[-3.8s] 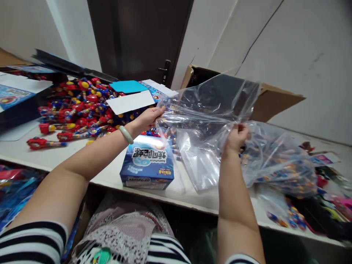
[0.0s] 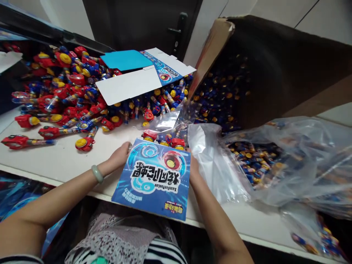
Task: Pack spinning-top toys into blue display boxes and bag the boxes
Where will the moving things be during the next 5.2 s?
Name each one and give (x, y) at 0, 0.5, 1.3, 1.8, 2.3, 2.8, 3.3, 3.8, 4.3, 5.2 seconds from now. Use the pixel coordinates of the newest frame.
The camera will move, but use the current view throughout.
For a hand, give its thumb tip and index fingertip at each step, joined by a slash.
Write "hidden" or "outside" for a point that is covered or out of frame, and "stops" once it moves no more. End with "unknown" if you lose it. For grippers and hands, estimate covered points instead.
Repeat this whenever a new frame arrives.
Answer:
blue display box filled with toys: (154, 176) (154, 176) (154, 176) (154, 176) (154, 176) (154, 176) (157, 173) (155, 174) (151, 172) (149, 169)
clear plastic bag: (168, 126) (167, 125) (168, 120) (168, 123) (164, 124) (163, 133) (161, 142) (159, 148) (154, 158) (150, 166)
left hand: (135, 150)/(134, 147) (141, 129)/(142, 130) (141, 126)/(143, 128) (142, 130)/(143, 132) (134, 145)/(139, 145) (123, 165)/(131, 166) (132, 157)/(134, 153) (121, 168)/(123, 170) (112, 183)/(113, 187) (111, 195)/(115, 182)
right hand: (181, 154)/(181, 150) (191, 141)/(186, 140) (187, 146)/(183, 147) (193, 146)/(188, 146) (192, 155)/(187, 154) (188, 183)/(183, 179) (185, 180)/(186, 171) (183, 183)/(181, 180) (183, 198)/(179, 196) (174, 206)/(171, 198)

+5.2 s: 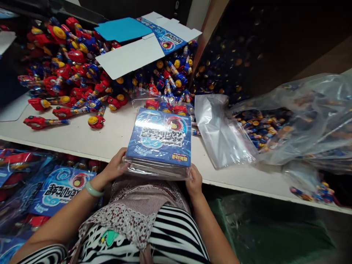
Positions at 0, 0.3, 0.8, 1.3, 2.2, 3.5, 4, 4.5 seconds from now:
blue display box filled with toys: (161, 137) (162, 135) (160, 140) (161, 138) (163, 154) stops
clear plastic bag: (161, 137) (161, 138) (157, 158) (160, 154) (162, 182) (156, 180) (160, 176) (161, 177)
left hand: (130, 161)/(131, 152) (129, 157)/(129, 157) (126, 180)/(127, 172) (128, 165)/(128, 164) (96, 194)/(96, 187) (91, 181)/(93, 181) (93, 189)/(94, 181) (98, 186)/(117, 190)
right hand: (186, 168)/(182, 163) (184, 160)/(181, 158) (180, 190)/(182, 181) (183, 178)/(180, 180) (207, 219)/(209, 215) unknown

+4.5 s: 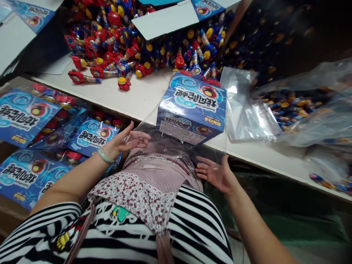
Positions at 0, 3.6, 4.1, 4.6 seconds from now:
blue display box filled with toys: (193, 106) outside (12, 137) hidden
clear plastic bag: (186, 128) outside (15, 138) hidden
folding blue display box with white and teal flaps: (179, 15) (179, 15) (179, 15) (180, 30)
right hand: (228, 155)/(201, 158) (1, 173)/outside (164, 44)/(161, 43) outside

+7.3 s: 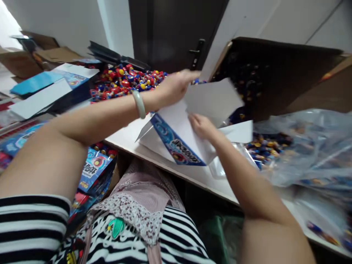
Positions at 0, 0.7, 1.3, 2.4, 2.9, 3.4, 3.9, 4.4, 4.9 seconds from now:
folding blue display box with white and teal flaps: (190, 125) (179, 129) (181, 128) (192, 117) (175, 118) (174, 120) (178, 115) (175, 115) (172, 115)
left hand: (187, 85)/(199, 78) (167, 119)/(167, 120) (165, 121)/(171, 115) unknown
right hand: (189, 113)/(186, 119) (187, 134)/(181, 134) (219, 97)/(214, 93) (205, 125)/(226, 106) (194, 164)/(193, 162) (194, 143)/(188, 136) (188, 128)/(195, 126) (178, 116)/(181, 112) (174, 113)/(178, 108)

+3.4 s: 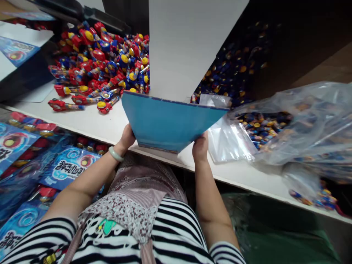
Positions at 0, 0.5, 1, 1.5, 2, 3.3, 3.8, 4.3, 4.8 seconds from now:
folding blue display box with white and teal flaps: (173, 110) (178, 102) (173, 103) (171, 104) (173, 110) (173, 119) (173, 120) (173, 127) (173, 127)
red spinning-top toy with yellow cap: (106, 106) (106, 106) (106, 106) (106, 106) (106, 106) (106, 106) (106, 106) (106, 106) (130, 104)
left hand: (134, 119)/(138, 124) (148, 118)/(149, 112) (154, 121)/(153, 110) (152, 120)/(149, 108) (155, 122)/(156, 113) (158, 125)/(157, 118) (170, 137)/(167, 124) (117, 90)/(122, 88) (126, 101)/(131, 98)
right hand: (200, 138)/(189, 125) (188, 114)/(195, 110) (174, 100)/(178, 94) (170, 96)/(174, 88) (169, 97)/(171, 101) (162, 97)/(161, 96) (171, 123)/(173, 116) (137, 95)/(134, 91) (134, 101)/(131, 96)

